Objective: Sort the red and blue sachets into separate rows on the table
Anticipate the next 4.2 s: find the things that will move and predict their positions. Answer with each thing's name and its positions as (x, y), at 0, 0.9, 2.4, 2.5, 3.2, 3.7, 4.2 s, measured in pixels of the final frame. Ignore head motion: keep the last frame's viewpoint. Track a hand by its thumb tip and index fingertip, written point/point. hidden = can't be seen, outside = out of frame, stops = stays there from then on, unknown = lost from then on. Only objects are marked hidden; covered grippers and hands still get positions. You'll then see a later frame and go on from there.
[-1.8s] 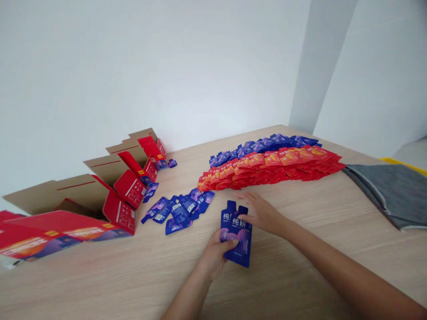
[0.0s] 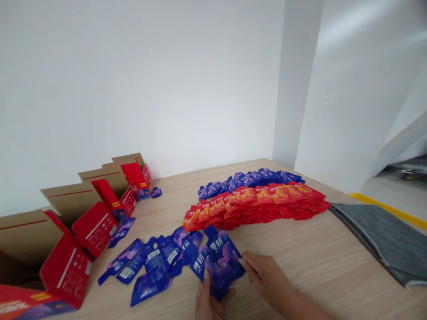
blue sachet: (225, 253) (262, 178) hidden hidden hidden hidden hidden
blue sachet: (149, 288) (149, 288) (155, 284) (156, 284) (185, 285) (224, 264) (238, 294)
blue sachet: (181, 239) (181, 239) (181, 239) (181, 239) (181, 239) (181, 239) (174, 260)
right hand: (241, 256)/(245, 271) (263, 173)/(264, 178) unknown

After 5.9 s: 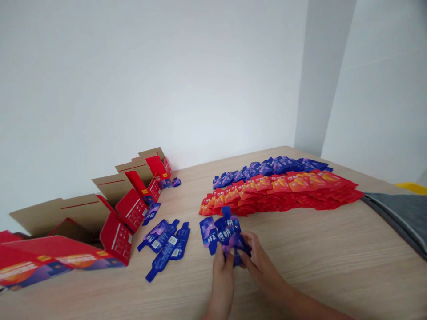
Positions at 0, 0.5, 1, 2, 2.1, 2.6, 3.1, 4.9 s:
blue sachet: (234, 238) (211, 177) (223, 178) hidden hidden hidden hidden hidden
blue sachet: (222, 237) (208, 179) (219, 180) hidden hidden hidden hidden hidden
blue sachet: (208, 231) (208, 231) (208, 231) (226, 261) (224, 262) (240, 267) (236, 241) (239, 175)
blue sachet: (180, 242) (180, 242) (180, 242) (180, 242) (179, 239) (192, 238) (245, 249) (237, 174)
left hand: (231, 244)/(228, 239) (210, 175)/(210, 176) (221, 182)/(219, 184) (215, 269)/(223, 250) (195, 256)/(196, 242) (185, 243)/(190, 251) (244, 257)/(238, 249) unknown
right hand: (241, 249)/(239, 235) (235, 253)/(229, 250) (234, 253)/(228, 254) (237, 259)/(225, 250) (238, 270)/(225, 257) (239, 267)/(239, 261) (248, 236)/(249, 243) (235, 166)/(238, 169)

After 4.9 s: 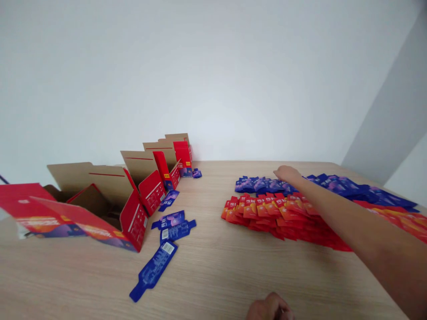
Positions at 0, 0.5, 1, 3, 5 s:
blue sachet: (155, 268) (146, 278) hidden (269, 294) (323, 183)
blue sachet: (177, 231) (177, 231) (177, 231) (254, 284) (255, 279)
right hand: (275, 173)/(277, 177) (294, 253)/(294, 261) outside/(244, 294) (281, 305)/(274, 310) (329, 180)/(324, 183)

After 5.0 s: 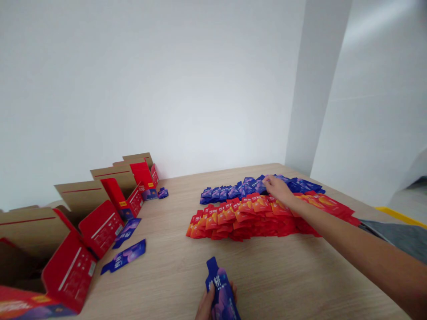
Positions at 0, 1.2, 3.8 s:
left hand: (217, 281)/(222, 281) (140, 255)/(136, 246) (134, 250)/(136, 253)

